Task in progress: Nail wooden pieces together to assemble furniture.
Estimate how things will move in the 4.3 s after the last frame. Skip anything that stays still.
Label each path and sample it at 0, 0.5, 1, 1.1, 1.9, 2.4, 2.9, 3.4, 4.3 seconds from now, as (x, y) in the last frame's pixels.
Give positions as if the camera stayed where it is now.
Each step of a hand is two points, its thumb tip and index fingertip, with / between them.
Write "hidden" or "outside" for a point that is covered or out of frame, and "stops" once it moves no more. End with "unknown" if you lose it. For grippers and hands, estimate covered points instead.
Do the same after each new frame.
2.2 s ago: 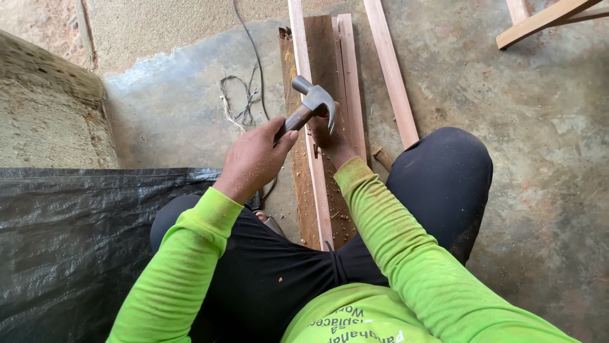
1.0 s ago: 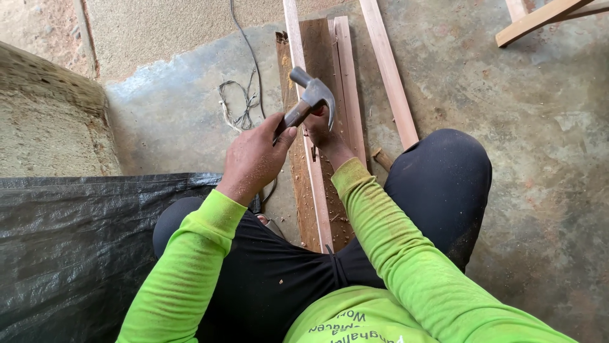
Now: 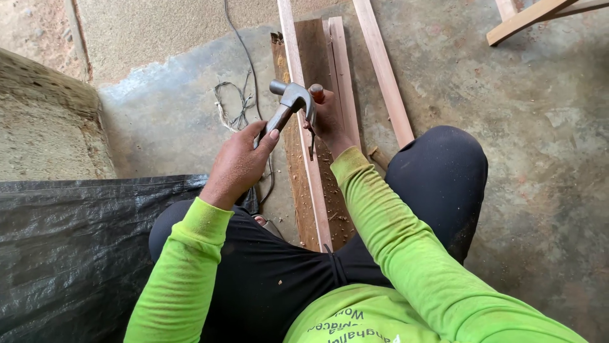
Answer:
claw hammer: (284, 112) (288, 117) (304, 125) (308, 123) (297, 119) (291, 120) (281, 122) (280, 115) (295, 118)
red-handled chisel: (314, 116) (311, 130) (316, 135) (315, 134) (312, 129) (308, 112) (301, 113) (309, 113) (309, 130)
left hand: (275, 132)/(268, 126) (280, 136)/(271, 127) (294, 149)/(284, 127) (297, 149)/(287, 124) (293, 138)/(279, 132) (284, 139)/(274, 131) (274, 140)/(266, 132) (273, 135)/(264, 125) (289, 150)/(273, 139)
right hand: (301, 93)/(304, 103) (296, 106)/(298, 108) (300, 118)/(301, 122) (299, 118)/(302, 124) (299, 101)/(300, 105) (294, 85)/(294, 87) (288, 74)/(290, 95) (295, 82)/(290, 89) (290, 113)/(296, 111)

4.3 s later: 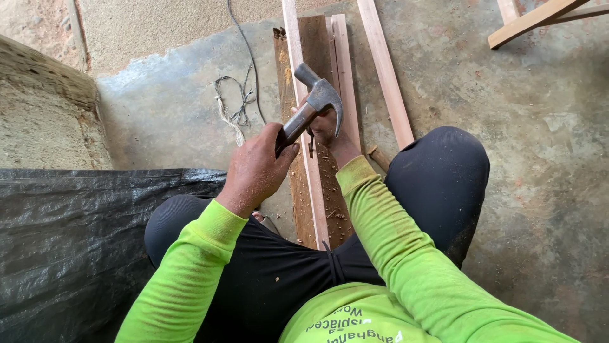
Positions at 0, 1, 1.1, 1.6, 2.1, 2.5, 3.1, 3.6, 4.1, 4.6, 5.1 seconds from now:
claw hammer: (304, 116) (305, 120) (304, 118) (301, 107) (301, 119) (299, 115) (299, 114) (308, 116) (310, 105) (305, 108) (300, 109)
left hand: (296, 148)/(280, 136) (295, 148)/(283, 131) (295, 148)/(284, 128) (292, 140)/(280, 118) (294, 143)/(283, 136) (291, 144)/(280, 130) (291, 144)/(280, 127) (298, 148)/(286, 125) (300, 141)/(287, 113) (297, 139)/(284, 116) (295, 136)/(282, 127)
right hand: (297, 111)/(303, 110) (303, 113)/(309, 122) (303, 111)/(308, 120) (301, 109)/(309, 119) (304, 103)/(309, 117) (303, 111)/(311, 122) (312, 110)/(315, 119) (305, 111)/(311, 122) (302, 115)/(308, 123) (299, 113)/(304, 121) (300, 104)/(306, 112)

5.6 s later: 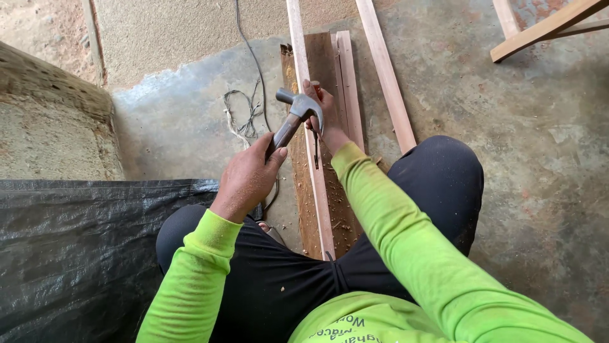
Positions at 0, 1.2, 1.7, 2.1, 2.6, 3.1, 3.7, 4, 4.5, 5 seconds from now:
claw hammer: (290, 124) (287, 122) (292, 119) (297, 130) (297, 127) (298, 131) (286, 117) (290, 121) (278, 121) (277, 124)
red-handled chisel: (315, 122) (315, 133) (315, 129) (315, 139) (314, 133) (318, 135) (321, 113) (311, 128) (310, 117) (315, 109)
left hand: (284, 150)/(273, 141) (281, 149)/(268, 135) (283, 149)/(273, 127) (288, 159)/(279, 138) (290, 157)/(278, 132) (289, 157)/(281, 138) (279, 143)/(269, 128) (284, 144)/(277, 132) (272, 147)/(260, 132) (270, 151)/(262, 135)
right hand: (309, 81)/(305, 100) (303, 108)/(303, 110) (299, 118)/(302, 122) (293, 126)/(299, 131) (300, 122)/(303, 126) (302, 122)/(303, 125) (310, 88)/(310, 97) (299, 102)/(299, 105) (302, 106)/(300, 102) (303, 86)/(305, 92)

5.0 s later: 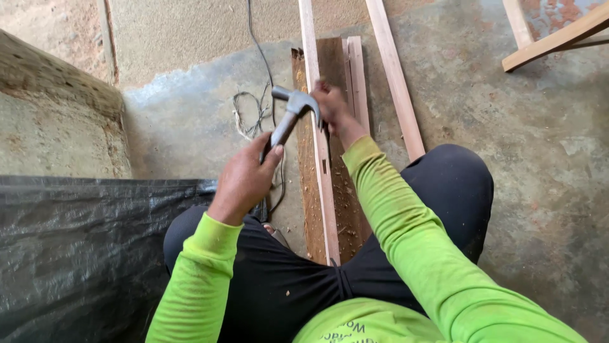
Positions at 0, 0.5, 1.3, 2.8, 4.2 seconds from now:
claw hammer: (287, 123) (282, 117) (309, 122) (314, 124) (318, 121)
red-handled chisel: (324, 110) (325, 126) (327, 129) stops
left hand: (280, 149)/(272, 134) (277, 142)/(266, 126) (301, 149)/(292, 127) (305, 147)/(297, 134) (308, 146)/(298, 126)
right hand: (313, 86)/(314, 92) (309, 104)/(316, 111) (307, 116)/(310, 121) (312, 117)/(315, 122) (311, 116)/(315, 124)

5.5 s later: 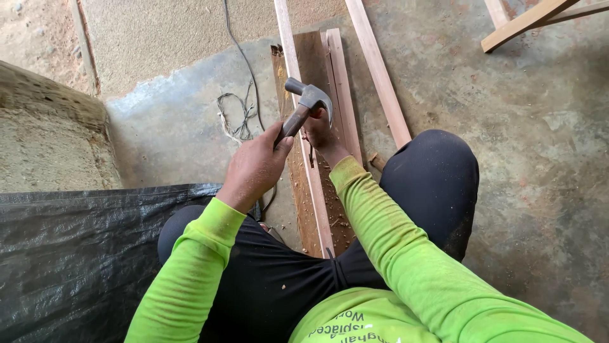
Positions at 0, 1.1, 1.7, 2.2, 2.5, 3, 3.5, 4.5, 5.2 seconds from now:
claw hammer: (298, 116) (284, 116) (290, 109) (294, 108) (298, 104) (297, 107) (249, 100) (300, 122) (308, 112)
red-handled chisel: (314, 127) (310, 121) (310, 125) (316, 132) (317, 127) (317, 131) (329, 91) (334, 132) (327, 129)
left hand: (290, 140)/(282, 126) (277, 140)/(267, 126) (285, 131)/(276, 125) (288, 123)/(283, 128) (293, 118)/(287, 124) (291, 120)/(286, 120) (249, 119)/(242, 115) (300, 144)/(289, 141) (309, 131)/(300, 128)
right hand: (296, 113)/(302, 121) (296, 100)/(298, 106) (291, 104)/(294, 111) (300, 101)/(309, 114) (299, 106)/(307, 116) (303, 102)/(309, 113) (305, 82)/(319, 89) (310, 120)/(320, 115) (314, 127)/(326, 128)

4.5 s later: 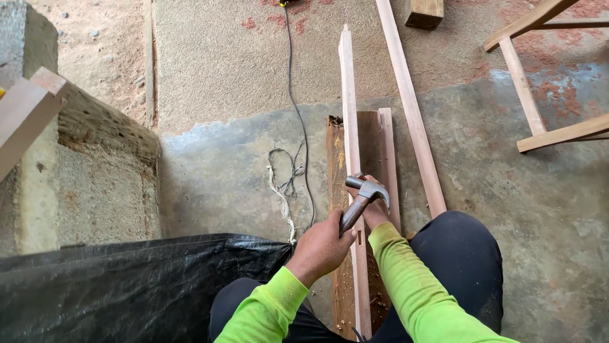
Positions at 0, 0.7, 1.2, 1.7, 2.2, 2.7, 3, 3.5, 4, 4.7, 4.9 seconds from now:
claw hammer: (356, 208) (356, 190) (357, 182) (343, 170) (335, 161) (344, 173) (344, 174) (347, 180) (347, 185) stops
red-handled chisel: (367, 202) (362, 198) (361, 196) (374, 204) (417, 208) (416, 208) (418, 207) (421, 217) stops
curved wooden rail with mortise: (355, 195) (355, 195) (360, 200) (366, 210) (403, 211) (407, 211) (409, 212) (408, 220) stops
left hand: (355, 231)/(341, 222) (356, 210)/(344, 202) (357, 198)/(344, 191) (348, 183)/(338, 185) (340, 175)/(331, 177) (346, 186)/(335, 184) (346, 187)/(335, 186) (348, 192)/(336, 188) (348, 197)/(335, 193) (347, 200)/(332, 193) (346, 201)/(331, 191)
right hand: (346, 187)/(356, 182) (350, 195)/(360, 197) (350, 193)/(361, 194) (363, 201)/(373, 204) (411, 199)/(408, 193) (417, 196)/(419, 193) (419, 197)/(420, 194) (418, 207)/(412, 202) (417, 210)/(409, 207) stops

